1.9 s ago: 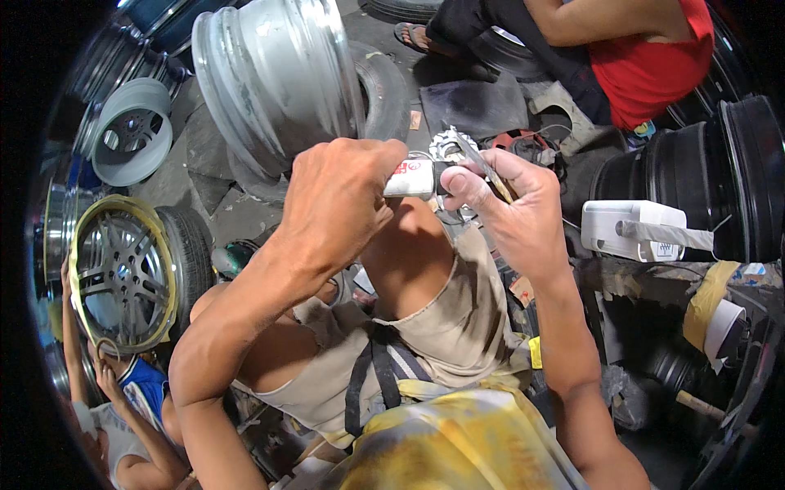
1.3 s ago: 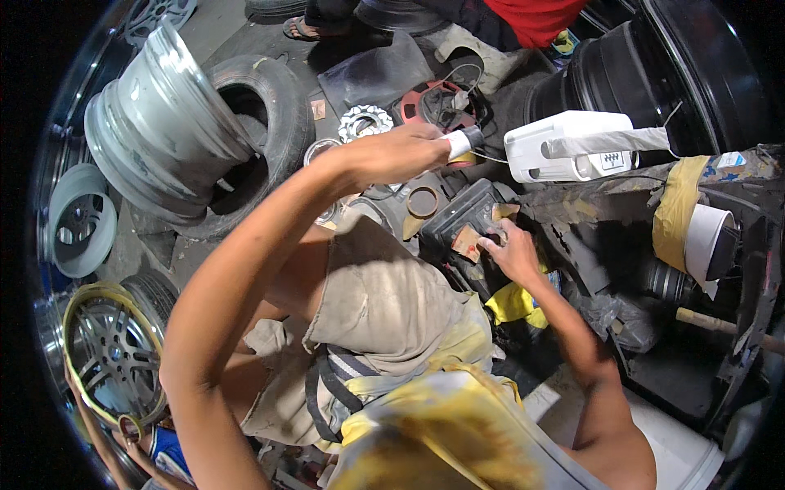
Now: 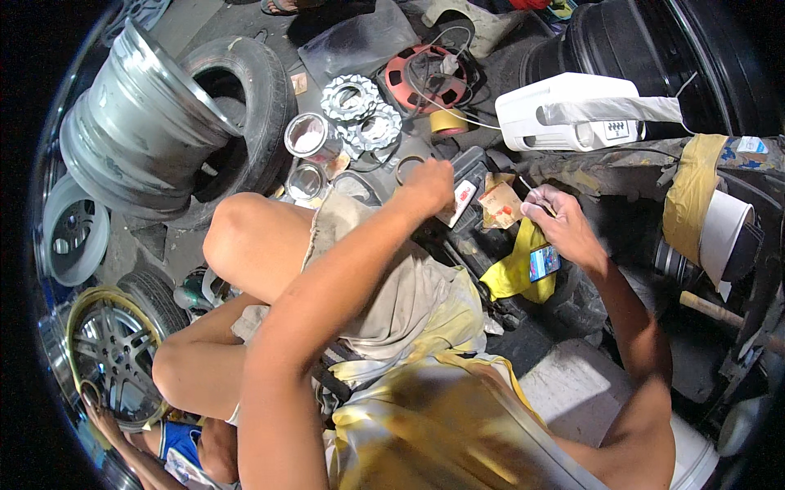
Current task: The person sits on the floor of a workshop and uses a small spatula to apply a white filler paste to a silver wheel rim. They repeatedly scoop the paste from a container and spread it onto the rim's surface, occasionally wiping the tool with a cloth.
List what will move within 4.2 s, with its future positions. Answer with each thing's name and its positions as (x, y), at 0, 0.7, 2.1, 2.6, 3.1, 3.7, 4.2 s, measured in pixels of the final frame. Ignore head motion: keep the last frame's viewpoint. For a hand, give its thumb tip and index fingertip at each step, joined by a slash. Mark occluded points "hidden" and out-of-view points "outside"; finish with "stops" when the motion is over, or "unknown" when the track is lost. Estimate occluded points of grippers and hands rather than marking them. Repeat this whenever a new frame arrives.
cardboard piece with red paste: (499, 206) (198, 185) (149, 179) (148, 184) (149, 180) (390, 112) (478, 213)
small metal spatula: (536, 196) (269, 78) (175, 161) (178, 166) (183, 187) hidden hidden
left hand: (446, 194)/(436, 181) (161, 189)/(187, 159) (137, 192)/(141, 197) (138, 194)/(142, 201) (135, 194)/(141, 198) (365, 109)/(365, 111) (463, 195)/(461, 202)
right hand: (524, 205)/(526, 208) (257, 125)/(269, 122) (199, 156)/(172, 148) (210, 150)/(167, 154) (207, 170)/(184, 171) unknown

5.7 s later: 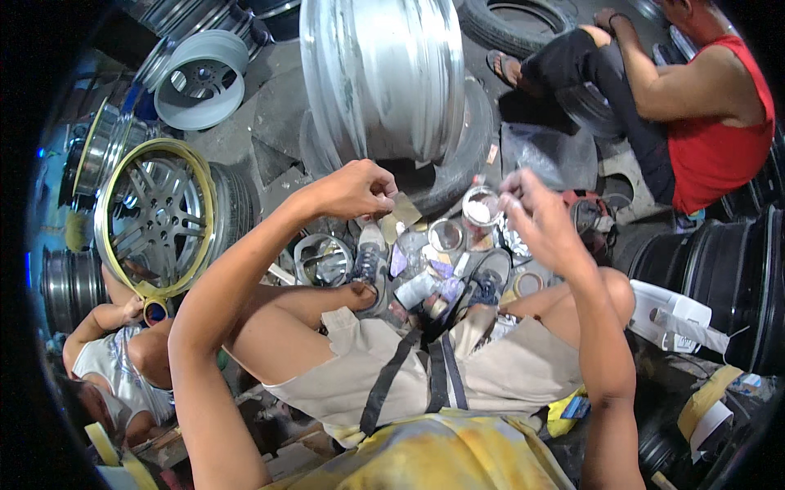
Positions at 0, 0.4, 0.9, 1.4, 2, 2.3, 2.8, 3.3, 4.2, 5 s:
small metal spatula: hidden (428, 196) (414, 170) (417, 172) (424, 170) (432, 164) (426, 181) stops
tan mixing card with white filler: (400, 216) (380, 158) (388, 153) (386, 149) (387, 146) (386, 149) (383, 138) (380, 138) (400, 148) (383, 137)
left hand: (391, 208)/(381, 206) (370, 131)/(366, 144) (376, 127)/(373, 130) (378, 124)/(376, 126) (375, 123)/(376, 124) (377, 123)/(374, 125) (373, 113)/(370, 122) (370, 110)/(375, 126) (388, 124)/(386, 128) (369, 112)/(377, 127)
right hand: (506, 200)/(507, 193) (453, 210)/(443, 192) (434, 196)/(425, 175) (442, 191)/(433, 170) (441, 186)/(430, 167) (450, 180)/(441, 170) (440, 191)/(431, 183) (445, 193)/(437, 172) (441, 191)/(433, 190) (451, 198)/(444, 179)

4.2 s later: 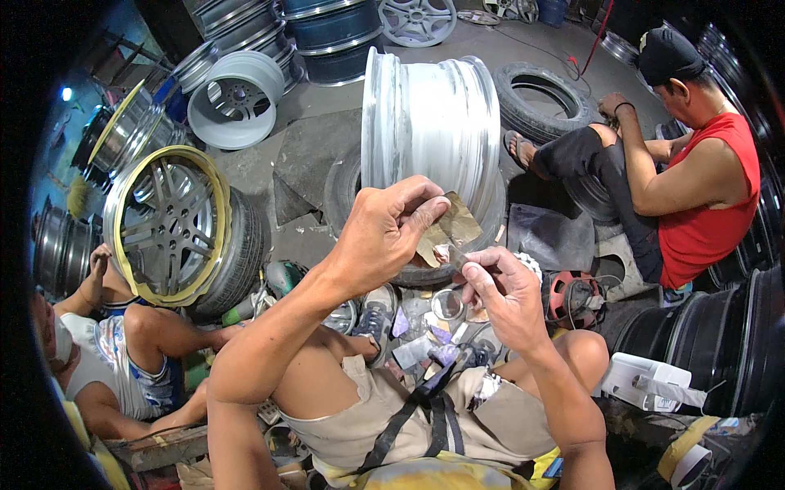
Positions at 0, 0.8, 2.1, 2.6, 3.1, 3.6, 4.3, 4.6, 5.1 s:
small metal spatula: (460, 260) (463, 257) (463, 261) (471, 247) (464, 251) (475, 253) (489, 255) (496, 245) (504, 246)
tan mixing card with white filler: (448, 229) (432, 215) (449, 230) (450, 217) (445, 218) (447, 225) (458, 214) (482, 215) (489, 214)
left hand: (442, 207)/(438, 208) (426, 191)/(427, 205) (446, 208)/(442, 209) (445, 191)/(452, 209) (441, 194)/(435, 199) (444, 201)/(438, 204) (456, 192)/(452, 201) (479, 189)/(482, 206) (486, 189)/(490, 205)
right hand: (472, 268)/(463, 267) (480, 276)/(479, 260) (477, 270)/(469, 266) (482, 269)/(484, 253) (486, 269)/(482, 253) (488, 265)/(484, 253) (499, 270)/(494, 258) (503, 270)/(504, 253) (510, 260)/(503, 255)

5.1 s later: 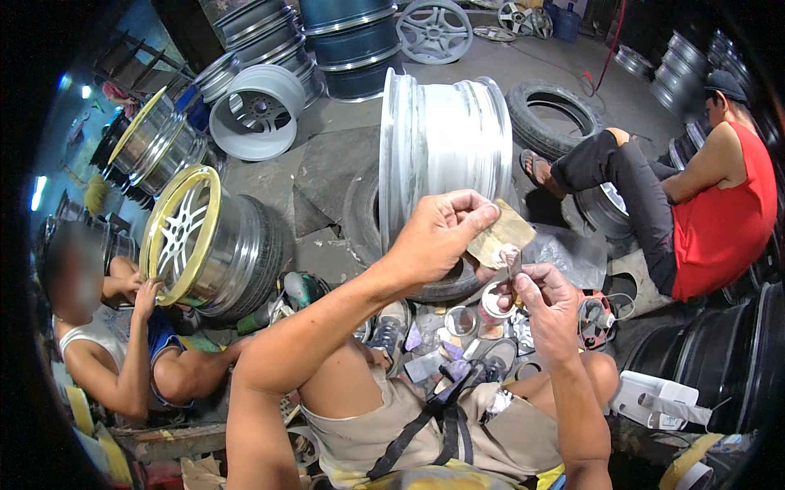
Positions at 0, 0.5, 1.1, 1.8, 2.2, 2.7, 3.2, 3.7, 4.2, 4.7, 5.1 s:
small metal spatula: (515, 266) (508, 265) (494, 263) (489, 263) (489, 270) (489, 279) (500, 263) (489, 267) (486, 268) (498, 270) (493, 262)
tan mixing card with white filler: (500, 235) (475, 246) (476, 239) (471, 242) (475, 242) (473, 241) (464, 234) (470, 241) (471, 243) (477, 250) (473, 244)
left hand: (497, 211)/(502, 227) (473, 225)/(470, 224) (472, 213)/(477, 228) (470, 218)/(466, 216) (473, 222)/(468, 218) (471, 220)/(466, 220) (464, 211)/(462, 221) (465, 221)/(463, 217) (469, 221)/(464, 221) (471, 230)/(468, 229) (470, 217)/(470, 225)
right hand: (520, 279)/(514, 275) (515, 278)/(510, 269) (502, 285)/(505, 271) (505, 285)/(503, 270) (509, 282)/(507, 270) (505, 289)/(497, 279) (511, 283)/(511, 271) (506, 285)/(504, 273) stops

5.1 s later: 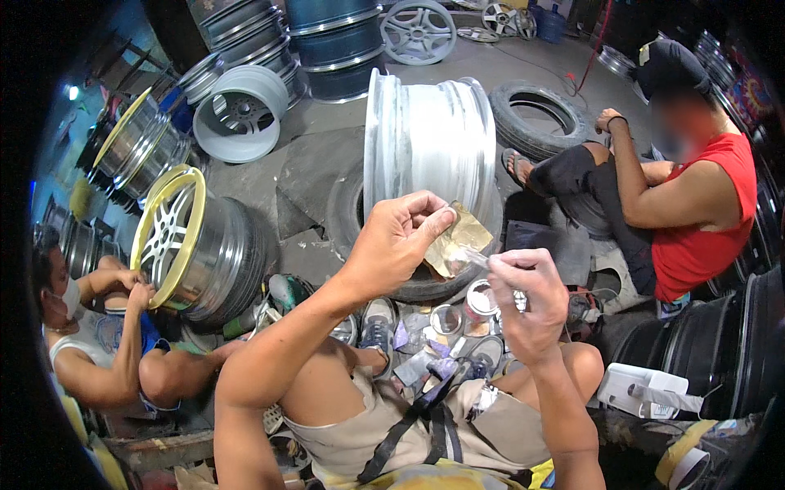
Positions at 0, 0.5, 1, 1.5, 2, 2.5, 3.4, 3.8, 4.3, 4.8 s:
small metal spatula: (478, 258) (510, 244) hidden hidden hidden hidden hidden hidden hidden hidden
tan mixing card with white filler: (457, 240) (447, 235) (452, 231) (439, 222) (388, 177) (382, 182) (391, 182) (387, 184) (390, 181) (404, 184)
left hand: (454, 214)/(455, 222) (447, 210)/(449, 225) (453, 208)/(455, 221) (437, 199)/(439, 210) (372, 153)/(384, 164) (368, 157)/(378, 170) (378, 159)/(387, 170) (375, 162)/(384, 172) (378, 161)/(385, 171) (392, 165)/(400, 172)
right hand: (491, 280)/(490, 264) (519, 263)/(521, 256) (499, 226)/(494, 210) (488, 257)/(458, 231) (499, 149)/(482, 132) (495, 167)/(477, 149) (493, 147)/(473, 133) (496, 144)/(477, 129) (499, 169)/(477, 151) (460, 222)/(420, 200)

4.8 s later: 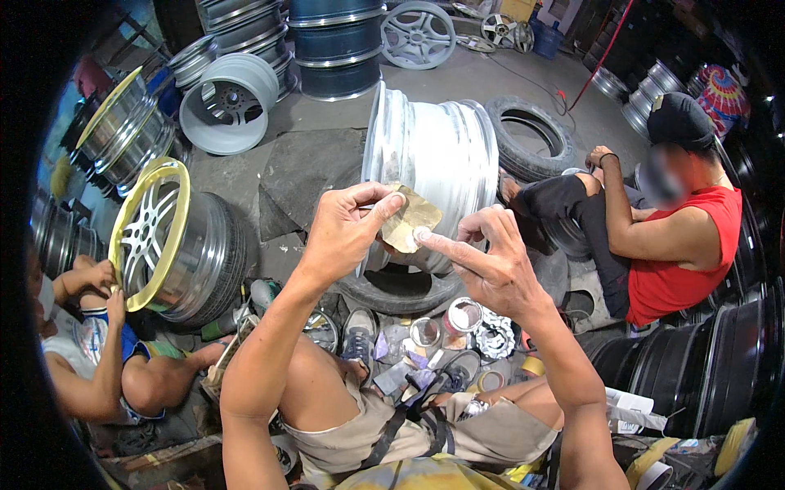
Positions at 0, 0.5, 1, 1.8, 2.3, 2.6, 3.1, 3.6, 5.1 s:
right hand: (460, 259)/(427, 239) (497, 191)/(478, 170) (495, 189)/(476, 170) (493, 189)/(480, 170) (490, 194)/(478, 174) (495, 176)/(479, 160) (495, 169)/(477, 151) (494, 215)/(474, 196) (495, 171)/(480, 155)

